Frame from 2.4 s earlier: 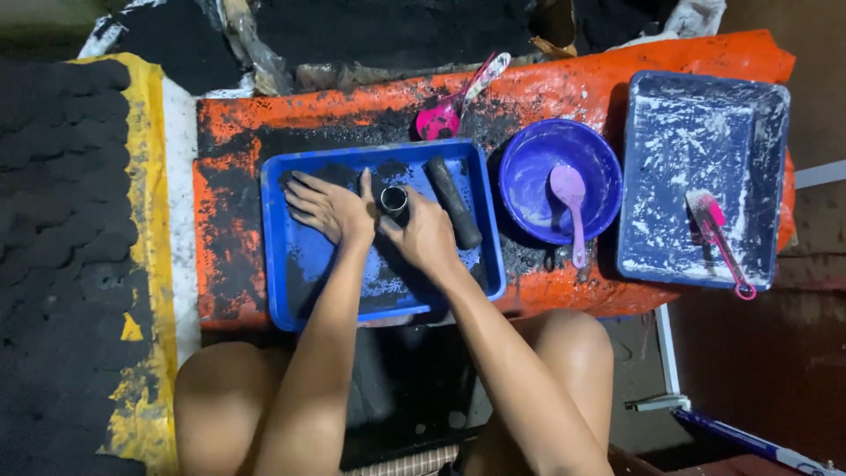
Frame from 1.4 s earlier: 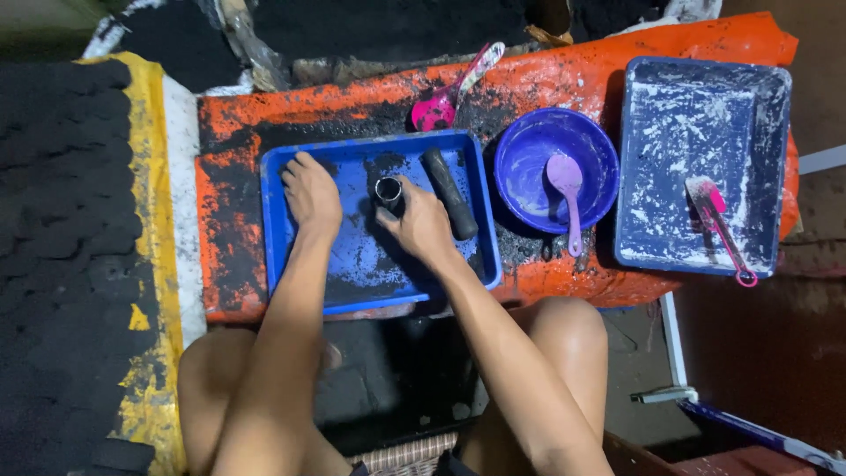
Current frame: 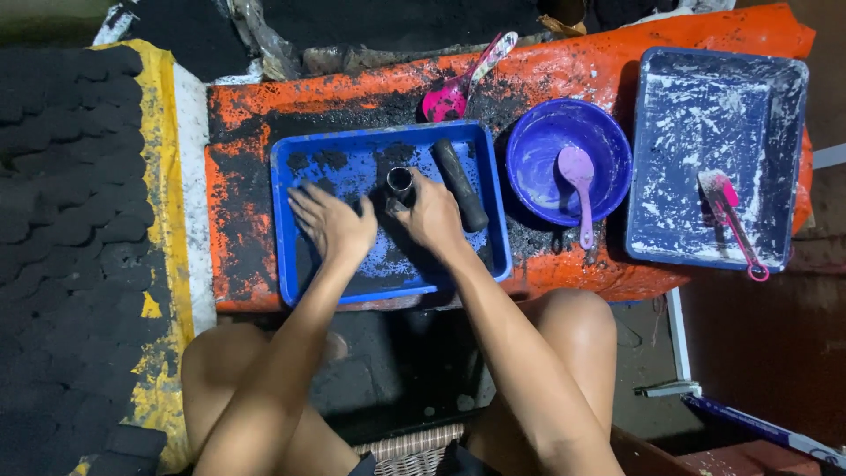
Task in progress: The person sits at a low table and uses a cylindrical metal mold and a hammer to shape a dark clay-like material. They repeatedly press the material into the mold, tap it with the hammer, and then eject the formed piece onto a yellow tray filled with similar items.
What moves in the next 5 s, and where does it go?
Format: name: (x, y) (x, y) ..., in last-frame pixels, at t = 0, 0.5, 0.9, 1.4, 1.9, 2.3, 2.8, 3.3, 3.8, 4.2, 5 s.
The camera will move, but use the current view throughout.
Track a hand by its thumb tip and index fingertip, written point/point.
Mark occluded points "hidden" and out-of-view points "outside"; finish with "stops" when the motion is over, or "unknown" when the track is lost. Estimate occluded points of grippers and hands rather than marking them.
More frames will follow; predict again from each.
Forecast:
cylindrical metal mold tube: (399, 184) (399, 183) (401, 187) (424, 192) (426, 196) (425, 195) (419, 205) (415, 203) (412, 201) stops
left hand: (366, 199)/(305, 184) (366, 168)/(317, 156) (389, 191)/(381, 148) (400, 180)/(406, 174) (397, 185)/(392, 174) (378, 172)/(369, 158) (426, 155)/(419, 150) (420, 173)/(419, 176) (419, 181)/(419, 182) (364, 174)/(339, 156) (378, 236)/(320, 188)
right hand: (395, 205)/(400, 182) (389, 203)/(401, 184) (390, 201)/(400, 185) (406, 205)/(420, 193) (404, 209)/(419, 197) (405, 209)/(419, 195) (401, 209)/(411, 211) (408, 199)/(414, 216) (409, 206)/(412, 209) (396, 215)/(406, 201) (391, 216)/(401, 204)

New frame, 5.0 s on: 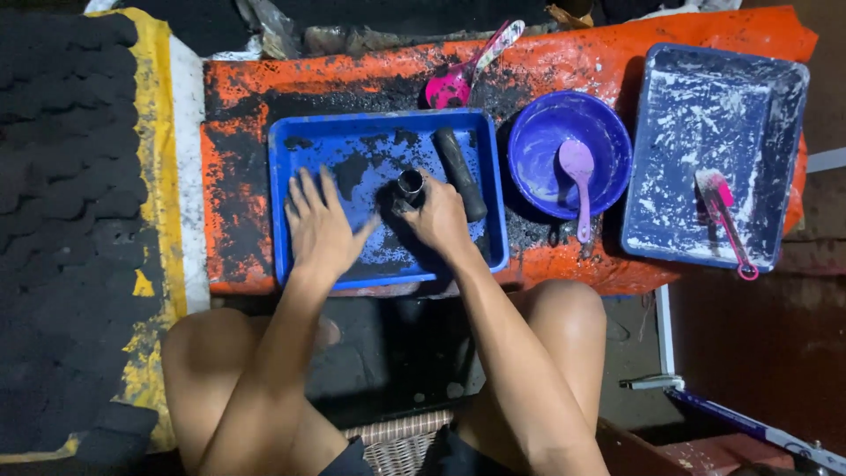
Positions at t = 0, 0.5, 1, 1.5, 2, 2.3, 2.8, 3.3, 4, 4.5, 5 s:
black tamping rod (hammer): (459, 173) (459, 173) (459, 173) (459, 173) (459, 173) (459, 173) (459, 173) (459, 173) (459, 173) (461, 163) (428, 216)
left hand: (379, 221)/(322, 170) (311, 206)/(281, 179) (273, 232)/(271, 217) (278, 212)/(276, 205) (281, 207)/(282, 207) (282, 207)/(283, 207) (279, 210)/(284, 208) (277, 212)/(287, 212) (278, 212)/(281, 212) (328, 159)/(325, 158) (395, 196)/(406, 194)
right hand: (393, 200)/(403, 189) (405, 214)/(426, 177) (383, 270)/(397, 249) (310, 203)/(333, 159) (289, 275)/(295, 229) (297, 249)/(300, 244) (323, 211)/(324, 212) (416, 114)/(404, 133) (442, 132)/(437, 128) (451, 195)/(471, 169) (383, 228)/(415, 210)

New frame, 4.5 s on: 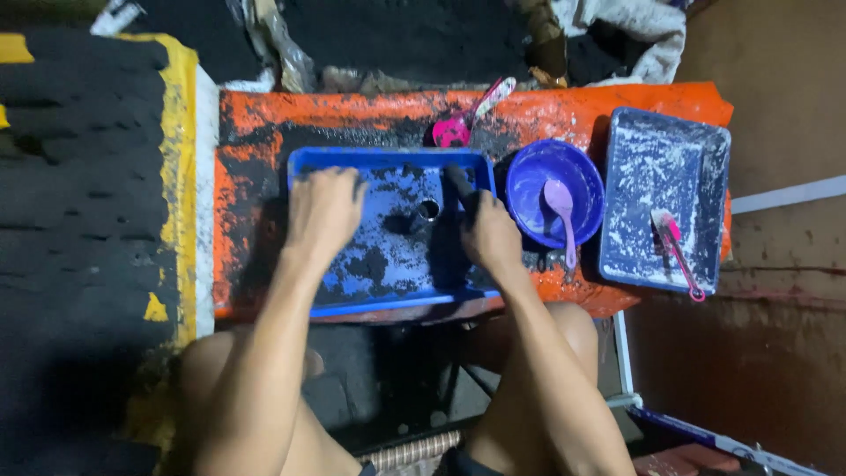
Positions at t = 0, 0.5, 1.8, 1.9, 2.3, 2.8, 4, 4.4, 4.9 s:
black tamping rod (hammer): (467, 197) (460, 243) (462, 203) (460, 200) (450, 203) (443, 210) (422, 211) stops
left hand: (364, 189)/(358, 188) (436, 224)/(441, 223) (431, 242)/(414, 184) (433, 239)/(423, 189) (423, 230)/(423, 208) (422, 233)/(430, 216) (428, 229)/(428, 225) (430, 228)/(428, 223) (423, 229)/(422, 230)
right hand: (463, 225)/(480, 202) (435, 252)/(459, 236) (481, 216)/(490, 204) (481, 216)/(488, 201) (484, 217)/(464, 187) (453, 219)/(442, 195) (434, 200)/(437, 213) (438, 212)/(445, 216) (433, 208)/(444, 219)

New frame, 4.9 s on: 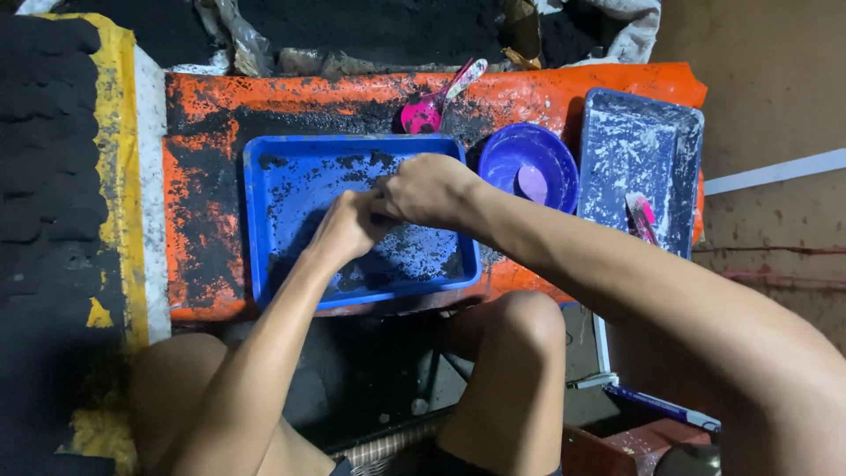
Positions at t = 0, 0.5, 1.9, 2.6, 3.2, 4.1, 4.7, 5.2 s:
left hand: (389, 221)/(389, 221) (393, 215)/(394, 217) (399, 219)/(390, 219) (397, 217)/(387, 217) (382, 224)/(378, 232) (387, 222)/(382, 229) (376, 225)/(375, 239) (381, 221)/(379, 235)
right hand: (397, 199)/(410, 210) (409, 207)/(410, 203) (402, 205)/(401, 200) (405, 203)/(398, 200) (389, 190)/(395, 210) (390, 189)/(389, 201) (384, 189)/(391, 205) (389, 213)/(405, 216)

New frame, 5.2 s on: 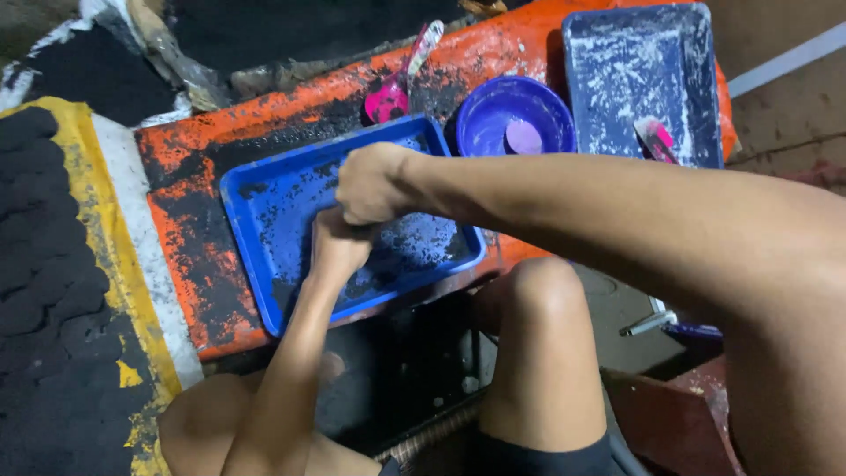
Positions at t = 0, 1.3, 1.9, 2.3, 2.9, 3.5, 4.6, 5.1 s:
cylindrical metal mold tube: hidden hidden (356, 174) (331, 240) (329, 229) (331, 233) (352, 234) (358, 227)
black tamping rod (hammer): hidden hidden (429, 205) (395, 259) (390, 254) (389, 259) (397, 265) (394, 268)
dark cylindrical molded briquette: hidden hidden hidden (285, 223) (290, 212) (289, 215) (303, 200) (326, 191)
left hand: (361, 221)/(362, 236) (367, 221)/(370, 227) (348, 242)/(356, 248) (305, 186)/(317, 214) (325, 186)/(322, 208) (328, 194)/(322, 218) (374, 203)/(370, 222) (386, 207)/(383, 230)
right hand: (363, 212)/(381, 211) (369, 206)/(373, 199) (412, 220)/(416, 187) (392, 280)/(399, 241) (394, 278)/(395, 245) (393, 284)/(383, 243) (373, 283)/(384, 232) (367, 287)/(380, 285)

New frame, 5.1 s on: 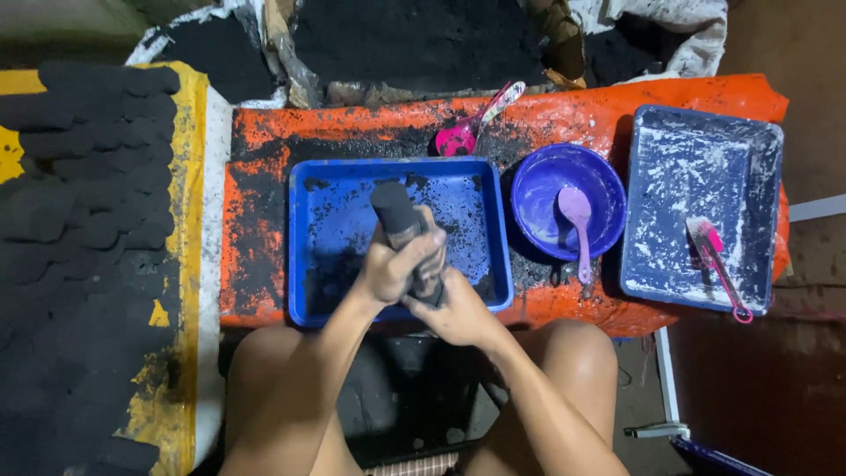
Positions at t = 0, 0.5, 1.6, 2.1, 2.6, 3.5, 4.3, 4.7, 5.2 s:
cylindrical metal mold tube: (411, 242) (400, 228) (399, 233) (417, 227) (424, 226) (425, 226) (448, 254) (458, 264) (458, 264)
black tamping rod (hammer): (430, 290) (434, 265) (429, 273) (441, 271) (448, 270) (448, 267) (467, 264) (477, 263) hidden
dark cylindrical molded briquette: (393, 204) (367, 184) (367, 187) (385, 175) (391, 169) (380, 168) (416, 218) (433, 249) (437, 257)
left hand: (444, 230)/(435, 250) (419, 201)/(411, 205) (423, 197)/(412, 218) (369, 186)/(367, 187) (397, 187)/(399, 185) (382, 180)/(386, 166) (425, 230)/(417, 225) (439, 262)/(433, 252) (431, 279)/(426, 240)
right hand: (400, 300)/(413, 301) (420, 279)/(439, 255) (402, 285)/(421, 259) (417, 271)/(430, 250) (423, 269)/(438, 254) (428, 266)/(440, 256) (427, 259)/(457, 184) (438, 265)/(436, 228) (439, 277)/(437, 240)

